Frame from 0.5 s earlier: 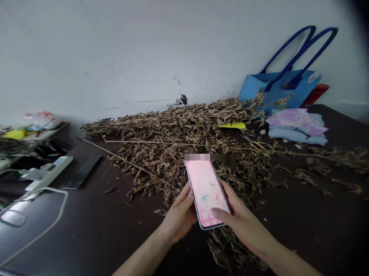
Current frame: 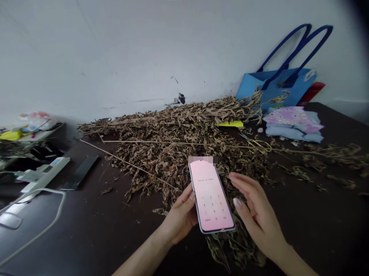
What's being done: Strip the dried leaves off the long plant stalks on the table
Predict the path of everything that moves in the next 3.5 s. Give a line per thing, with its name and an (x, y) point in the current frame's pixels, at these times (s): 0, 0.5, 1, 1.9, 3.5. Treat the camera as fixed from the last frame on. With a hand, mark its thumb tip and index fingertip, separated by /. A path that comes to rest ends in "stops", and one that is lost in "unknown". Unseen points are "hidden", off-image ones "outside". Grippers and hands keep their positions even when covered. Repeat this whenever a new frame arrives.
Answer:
right hand: (237, 201)/(232, 180) (228, 205)/(228, 178) (227, 208)/(227, 179) (240, 203)/(231, 183) (228, 192)/(228, 167)

